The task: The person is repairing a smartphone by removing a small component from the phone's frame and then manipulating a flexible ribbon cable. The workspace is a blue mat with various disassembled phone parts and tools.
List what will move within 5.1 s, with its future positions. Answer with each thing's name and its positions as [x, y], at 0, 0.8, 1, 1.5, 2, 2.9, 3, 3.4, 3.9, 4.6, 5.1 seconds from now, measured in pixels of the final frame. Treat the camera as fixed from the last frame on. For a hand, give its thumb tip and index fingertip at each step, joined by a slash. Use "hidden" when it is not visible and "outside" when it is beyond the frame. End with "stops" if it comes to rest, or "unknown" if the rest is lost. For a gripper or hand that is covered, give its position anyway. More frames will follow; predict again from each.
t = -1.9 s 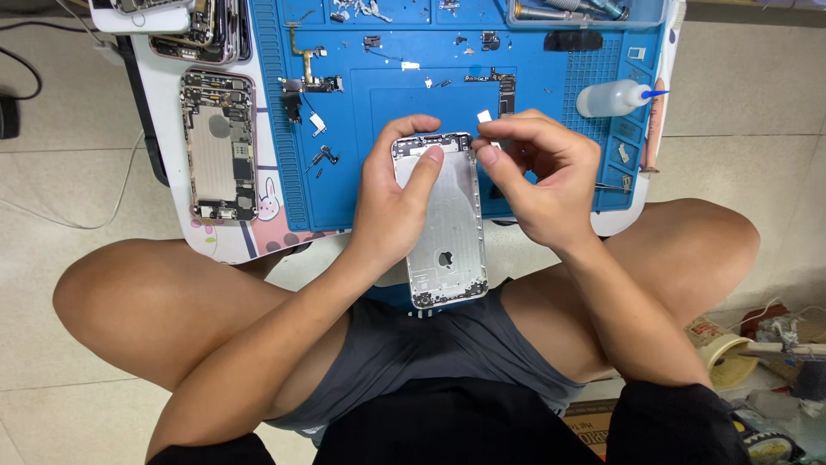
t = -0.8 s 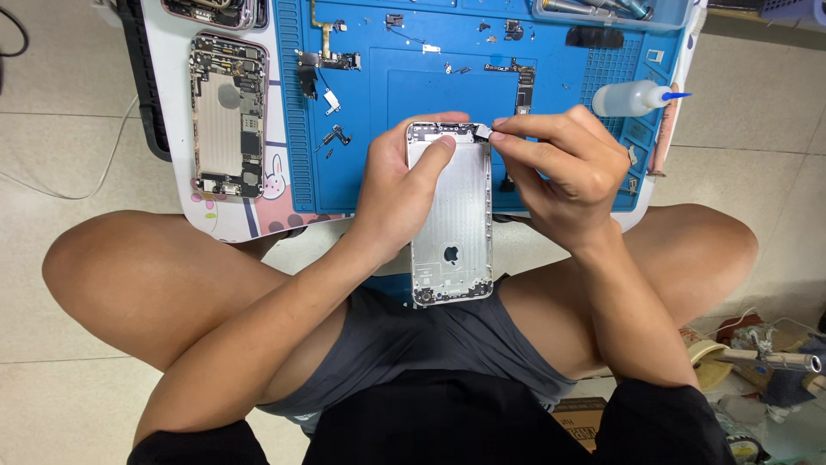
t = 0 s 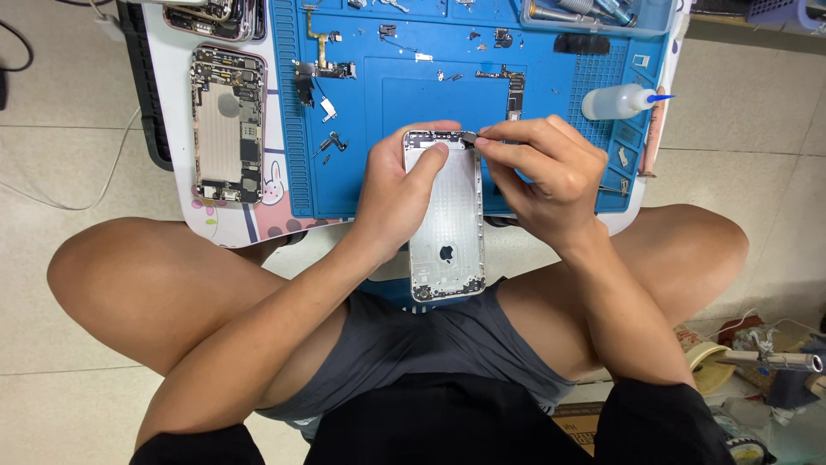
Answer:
left hand: [440, 151]/[458, 127] [442, 149]/[459, 125] [443, 152]/[460, 126] [445, 148]/[462, 122] [450, 142]/[469, 130] [440, 170]/[465, 133] [439, 171]/[465, 134] [441, 171]/[463, 135] [445, 164]/[467, 140] [446, 173]/[470, 141] [448, 176]/[472, 145]
right hand: [490, 134]/[476, 156] [490, 138]/[476, 152] [490, 141]/[478, 149] [489, 143]/[478, 143] [491, 144]/[481, 150] [479, 148]/[473, 146] [478, 148]/[474, 145] [475, 147]/[472, 138] [469, 145]/[469, 143] [486, 142]/[474, 150] [481, 143]/[472, 153]

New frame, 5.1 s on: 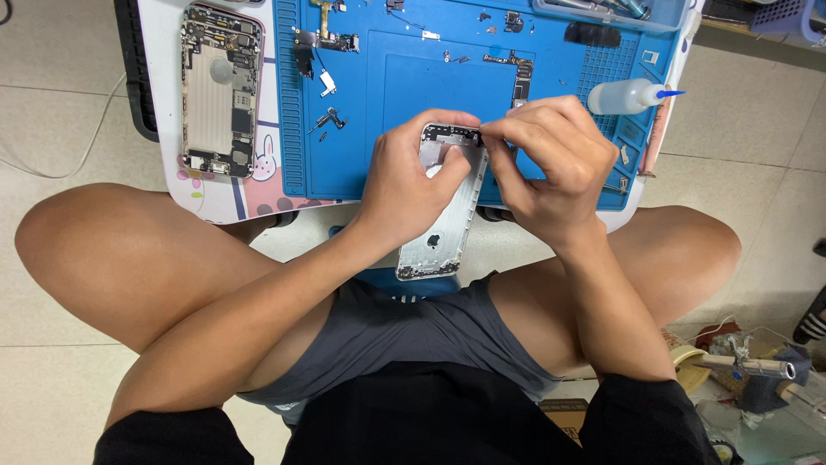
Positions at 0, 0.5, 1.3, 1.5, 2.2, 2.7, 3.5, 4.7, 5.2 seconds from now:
silver phone back housing: [441, 201] [440, 200] [435, 204] [434, 203] [445, 196] [436, 197] [147, 123] [455, 210] [479, 218]
small flex cable piece with silver tab: [478, 132] [480, 132] [485, 142] [484, 141] [515, 106] [469, 115] [358, 157] [503, 130] [502, 138]
left hand: [452, 157]/[479, 125] [453, 156]/[481, 124] [452, 164]/[479, 137] [452, 163]/[479, 137] [457, 127]/[486, 106] [437, 113]/[482, 112] outside [452, 127]/[472, 118] [443, 130]/[472, 111]
right hand: [489, 123]/[479, 133] [497, 123]/[482, 137] [494, 130]/[486, 137] [493, 131]/[485, 138] [536, 116]/[509, 117] [472, 125]/[463, 129] [362, 162]/[365, 166] [504, 124]/[498, 139] [502, 128]/[502, 158]

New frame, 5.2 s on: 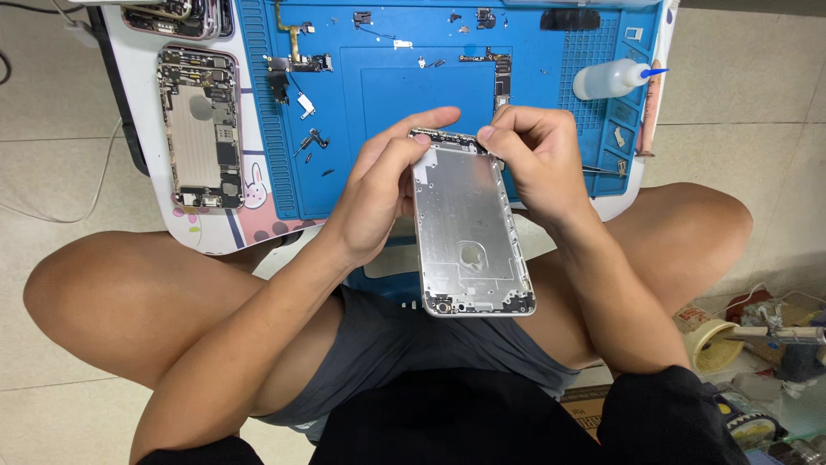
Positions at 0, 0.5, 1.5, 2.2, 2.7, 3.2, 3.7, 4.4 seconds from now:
silver phone back housing: [470, 222] [439, 183] [443, 199] [444, 144] [449, 151] [435, 192] [453, 200] [452, 215]
small flex cable piece with silver tab: [483, 139] [503, 102] [487, 113] [489, 106] [492, 110] [498, 109] [479, 127] [472, 138]
left hand: [421, 140]/[451, 116] [390, 104]/[430, 80] [458, 152]/[470, 121] [458, 136]/[471, 128] [472, 145]/[480, 136] [409, 128]/[434, 91] [434, 129]/[449, 99] [446, 159]/[458, 109]
right hand: [481, 130]/[486, 160] [506, 105]/[506, 139] [510, 130]/[489, 122] [489, 131]/[486, 118] [492, 133]/[485, 120] [501, 116]/[523, 82] [490, 126]/[492, 119] [485, 132]/[491, 129]

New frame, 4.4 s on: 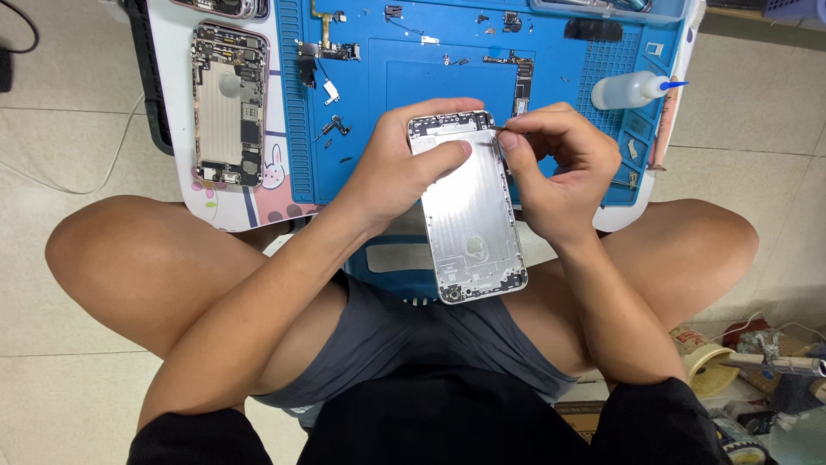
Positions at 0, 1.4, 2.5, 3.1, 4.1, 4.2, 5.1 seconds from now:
silver phone back housing: [467, 207] [463, 216] [466, 215] [466, 214] [466, 214] [465, 214] [435, 158]
small flex cable piece with silver tab: [493, 132] [480, 137] [473, 142] [472, 141] [474, 144] [474, 143] outside
left hand: [466, 151]/[482, 103] [470, 161]/[495, 114] [470, 171]/[496, 123] [473, 175]/[497, 126] [472, 176]/[496, 128] [471, 176]/[495, 127] [426, 100]/[406, 67]
right hand: [506, 127]/[512, 124] [491, 136]/[483, 147] [482, 140]/[478, 151] [482, 141]/[475, 153] [483, 144]/[479, 152] [483, 143]/[480, 152] outside

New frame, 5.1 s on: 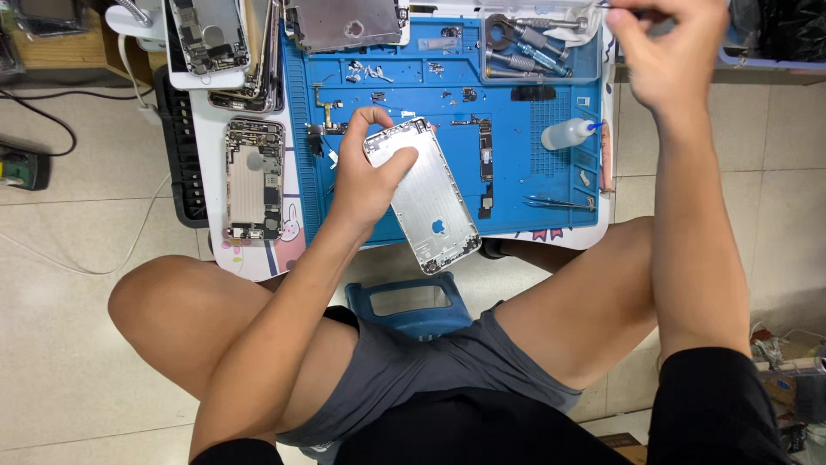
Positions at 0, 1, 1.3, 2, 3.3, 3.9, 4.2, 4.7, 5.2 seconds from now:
silver phone back housing: [422, 195] [439, 222] [438, 215] [423, 155] [407, 164] stops
small flex cable piece with silver tab: [603, 6] [458, 101] [473, 152] hidden hidden hidden [437, 158] [457, 163] [462, 178]
left hand: [409, 153]/[392, 131] [459, 180]/[455, 151] [460, 191]/[461, 166] [403, 125]/[403, 123] [338, 207]/[328, 208] [366, 206]/[376, 206] [437, 162]/[439, 165] [449, 161]/[458, 166] [459, 182]/[464, 183]
right hand: [616, 10]/[610, 7] [471, 107]/[464, 102] [477, 151]/[473, 160] [475, 142]/[475, 151] [463, 141]/[475, 148] [457, 146]/[469, 155] [452, 162]/[454, 148] [454, 170]/[462, 159] [462, 190]/[467, 172]

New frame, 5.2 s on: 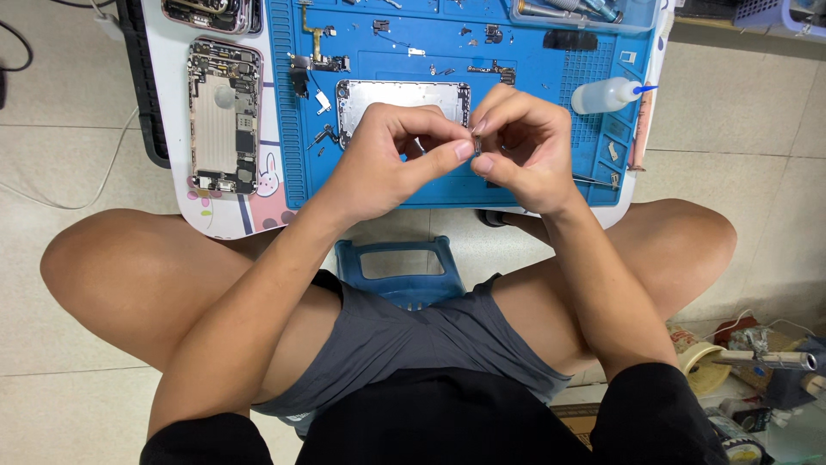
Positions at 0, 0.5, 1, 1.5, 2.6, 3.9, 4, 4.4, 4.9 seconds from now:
small flex cable piece with silver tab: [475, 142] [479, 143] [485, 158] [481, 159] [483, 156] [480, 168] stops
metal tweezers: [589, 181] [589, 181] [589, 181] [589, 181] [570, 176] [526, 178] stops
left hand: [471, 146]/[476, 149] [471, 149]/[481, 150] [481, 164]/[494, 172] [475, 163]/[485, 167] [486, 159]/[495, 159] [477, 171]/[485, 172] stops
right hand: [473, 157]/[481, 135] [470, 159]/[482, 134] [480, 173]/[490, 150] [479, 172]/[481, 149] [572, 181]/[571, 172] [501, 178]/[506, 178] stops

